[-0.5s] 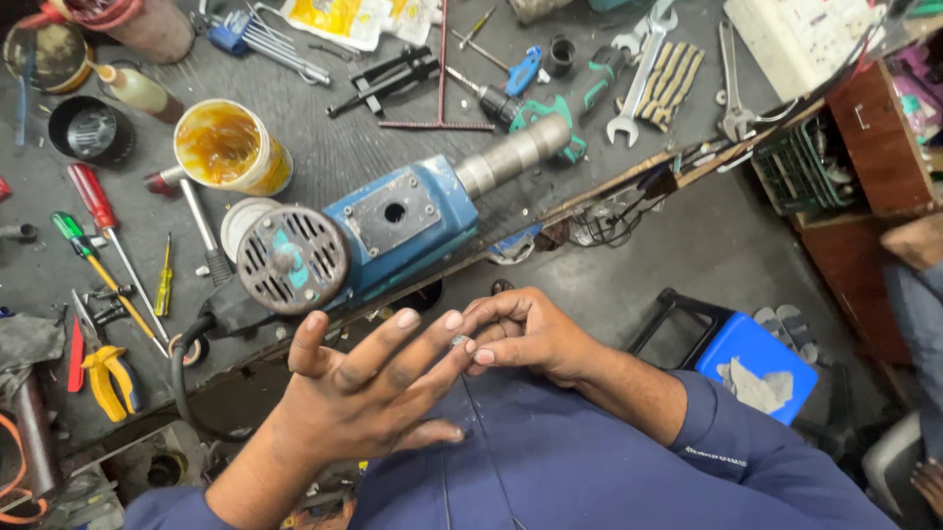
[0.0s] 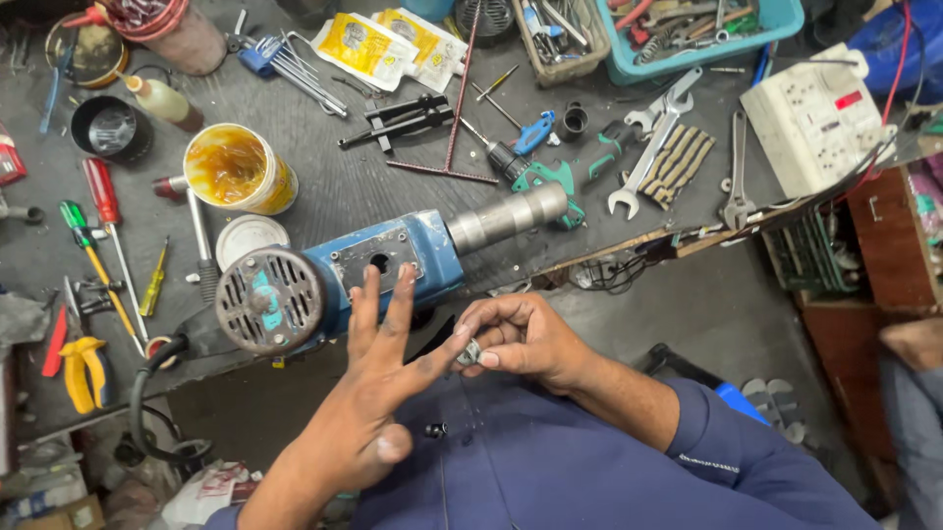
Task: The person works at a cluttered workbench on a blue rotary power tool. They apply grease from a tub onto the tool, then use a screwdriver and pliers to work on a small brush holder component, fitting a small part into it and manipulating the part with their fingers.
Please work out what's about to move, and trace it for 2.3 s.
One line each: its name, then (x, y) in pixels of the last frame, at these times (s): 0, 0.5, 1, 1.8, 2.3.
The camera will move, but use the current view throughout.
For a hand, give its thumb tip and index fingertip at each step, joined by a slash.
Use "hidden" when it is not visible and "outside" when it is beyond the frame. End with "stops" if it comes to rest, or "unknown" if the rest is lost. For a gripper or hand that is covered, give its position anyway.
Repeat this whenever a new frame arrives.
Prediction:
small silver metal cap: (469, 352) (485, 331) (482, 331) (478, 331) (423, 270)
left hand: (402, 445)/(465, 333) (510, 454)/(493, 321) (497, 460)/(485, 335) (496, 461)/(478, 351) (114, 528)/(118, 374)
right hand: (486, 357)/(466, 336) (503, 347)/(485, 323) (499, 351)/(472, 337) (501, 335)/(476, 320) (439, 285)/(426, 257)

